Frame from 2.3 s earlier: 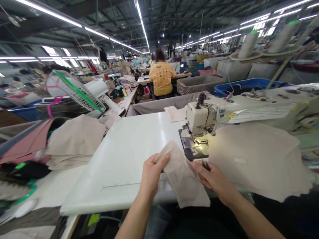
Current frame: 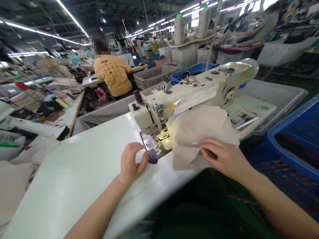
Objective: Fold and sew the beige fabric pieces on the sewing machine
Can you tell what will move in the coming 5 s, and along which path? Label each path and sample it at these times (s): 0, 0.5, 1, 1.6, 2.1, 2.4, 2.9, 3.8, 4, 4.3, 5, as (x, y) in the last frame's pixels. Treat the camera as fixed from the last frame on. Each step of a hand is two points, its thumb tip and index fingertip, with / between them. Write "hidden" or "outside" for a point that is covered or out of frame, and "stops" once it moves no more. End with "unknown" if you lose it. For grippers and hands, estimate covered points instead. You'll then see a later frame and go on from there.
beige fabric piece: (198, 138) (178, 177) (148, 189) (144, 173) (147, 176) (148, 178) (147, 179) (148, 180) (148, 180) (148, 180) (144, 179)
small metal thread snips: hidden (208, 211) (181, 195) (173, 165) (173, 165) (174, 166) (174, 167) (175, 165) (175, 165) (174, 165) (172, 162)
left hand: (146, 151)/(145, 144) (165, 182)/(179, 172) (134, 214)/(145, 197) (127, 179)/(131, 176) (126, 189)/(131, 182) (127, 191)/(132, 185) (123, 197)/(129, 188) (122, 196)/(129, 188) (122, 196)/(129, 188) (122, 195)/(129, 188) (122, 192)/(128, 188)
right hand: (206, 151)/(200, 152) (196, 191)/(187, 193) (184, 192)/(169, 194) (163, 168)/(165, 167) (164, 167)/(163, 167) (165, 168)/(165, 168) (163, 170)/(165, 170) (164, 169)/(166, 169) (164, 168)/(166, 169) (163, 168)/(165, 168) (164, 163)/(164, 166)

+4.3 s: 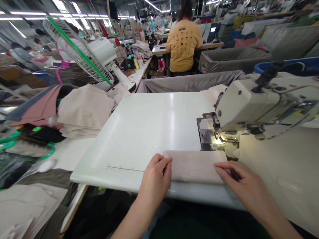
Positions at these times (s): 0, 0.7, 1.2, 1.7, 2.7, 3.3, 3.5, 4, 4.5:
beige fabric piece: (194, 167) (192, 164) (192, 164) (191, 163) (205, 137) (206, 136) (207, 134) (208, 128) (206, 119)
small metal thread snips: (234, 175) (234, 170) (234, 169) (223, 170) (218, 162) (217, 160) (218, 156) hidden hidden
left hand: (168, 163)/(174, 160) (171, 161)/(173, 160) (171, 160)/(173, 160) (171, 158)/(174, 156) (208, 129)/(207, 122) (208, 127)/(207, 122) (208, 127)/(205, 124) (214, 155)/(214, 154) (213, 143)/(213, 144)
right hand: (218, 168)/(215, 168) (223, 165)/(217, 166) (222, 164)/(217, 166) (223, 168)/(217, 167) (216, 158)/(215, 154) (216, 157)/(217, 156) (216, 155)/(217, 154) (220, 158)/(216, 153) (219, 149)/(214, 143)

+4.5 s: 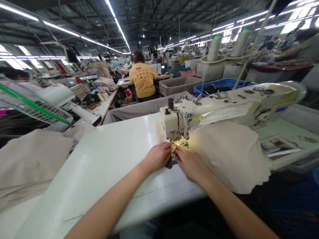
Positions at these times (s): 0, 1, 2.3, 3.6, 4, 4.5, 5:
beige fabric piece: (163, 135) (161, 134) (157, 164) (155, 152) (153, 146) stops
left hand: (171, 153)/(174, 154) (170, 150)/(174, 147) (173, 158)/(176, 153) (173, 155)/(174, 157) (171, 150)/(174, 149) stops
right hand: (177, 157)/(175, 153) (179, 159)/(176, 157) (181, 161)/(178, 161) (179, 157)/(176, 156) (179, 163)/(175, 161) (177, 167)/(173, 162) (178, 168)/(173, 162)

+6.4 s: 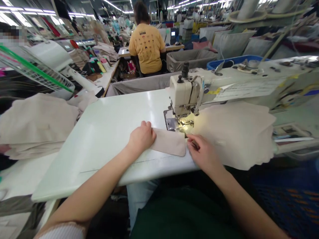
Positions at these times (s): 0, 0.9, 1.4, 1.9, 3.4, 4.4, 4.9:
beige fabric piece: (163, 141) (165, 143) (164, 143) (165, 142) (161, 132) (160, 125) (159, 117)
small metal thread snips: (195, 145) (190, 145) (190, 147) (188, 147) hidden hidden hidden
left hand: (151, 130)/(148, 130) (156, 134)/(147, 132) (158, 138)/(147, 133) (158, 138)/(146, 132) (176, 134)/(181, 128) (178, 138)/(179, 138) (176, 128)/(178, 129)
right hand: (190, 144)/(186, 137) (183, 149)/(184, 130) (183, 152)/(182, 131) (184, 152)/(181, 135) (188, 142)/(182, 142) (188, 139)/(180, 136) (184, 134)/(178, 133)

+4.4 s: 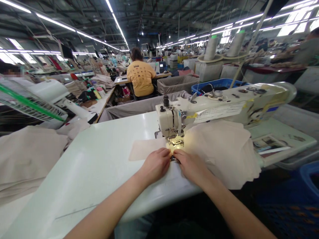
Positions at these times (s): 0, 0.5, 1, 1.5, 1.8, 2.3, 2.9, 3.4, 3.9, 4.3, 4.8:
beige fabric piece: (151, 149) (149, 142) (160, 171) (171, 172) (170, 160) (167, 154) (166, 155) (138, 113) hidden hidden hidden
beige fabric piece: hidden hidden hidden hidden hidden (220, 153) (220, 153) (217, 154) (200, 180) (159, 176) (153, 161)
small metal thread snips: hidden hidden hidden hidden hidden (183, 167) (183, 169) (194, 180) (195, 199) (189, 197) (187, 162)
left hand: (171, 160)/(172, 160) (168, 150)/(170, 150) (168, 161)/(168, 161) (171, 164)/(174, 163) (168, 153)/(170, 155) (170, 164)/(174, 158) (171, 174)/(170, 157) (165, 159)/(169, 156) (179, 190)/(190, 186) (138, 185)/(148, 178) (138, 163)/(143, 165)
right hand: (181, 160)/(173, 158) (177, 155)/(171, 155) (177, 163)/(172, 160) (180, 165)/(174, 163) (177, 154)/(173, 156) (182, 166)/(181, 167) (185, 169)/(180, 165) (194, 178)/(191, 177) (184, 198)/(187, 199) (184, 200)/(173, 178) (179, 161)/(182, 156)

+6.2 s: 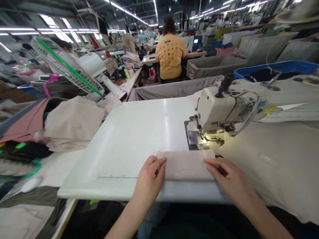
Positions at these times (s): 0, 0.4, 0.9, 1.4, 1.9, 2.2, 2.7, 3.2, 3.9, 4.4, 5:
beige fabric piece: (185, 165) (186, 166) (185, 164) (185, 163) (184, 163) (185, 160) (193, 141) (195, 139) (196, 139) (196, 130) (192, 119)
small metal thread snips: (221, 171) (222, 171) (224, 169) (222, 165) (219, 163) (210, 165) (206, 164) (206, 162) (206, 160) hidden hidden
left hand: (164, 163)/(169, 160) (163, 164)/(168, 160) (164, 162)/(167, 160) (165, 161)/(167, 160) (164, 162)/(166, 160) (164, 154)/(166, 154) (194, 134)/(193, 129) (196, 131)/(196, 127) (196, 133)/(195, 133) (203, 154)/(203, 155) (200, 142)/(202, 142)
right hand: (209, 166)/(204, 164) (208, 166)/(204, 163) (211, 163)/(206, 163) (211, 160)/(206, 162) (209, 159)/(205, 161) (209, 163)/(206, 163) (204, 162)/(203, 160) (204, 160)/(203, 158) (207, 158)/(204, 158) (209, 156)/(203, 152) (208, 152)/(201, 148)

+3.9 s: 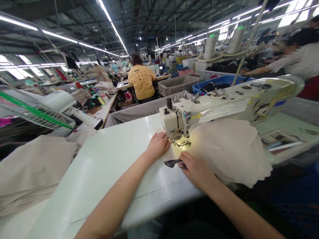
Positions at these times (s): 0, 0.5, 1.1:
beige fabric piece: (170, 149) (168, 142) (163, 133)
left hand: (170, 143)/(170, 144) (176, 161)/(178, 162) (173, 150)/(176, 150)
right hand: (182, 163)/(180, 164) (183, 161)/(178, 159) (181, 158)/(177, 155)

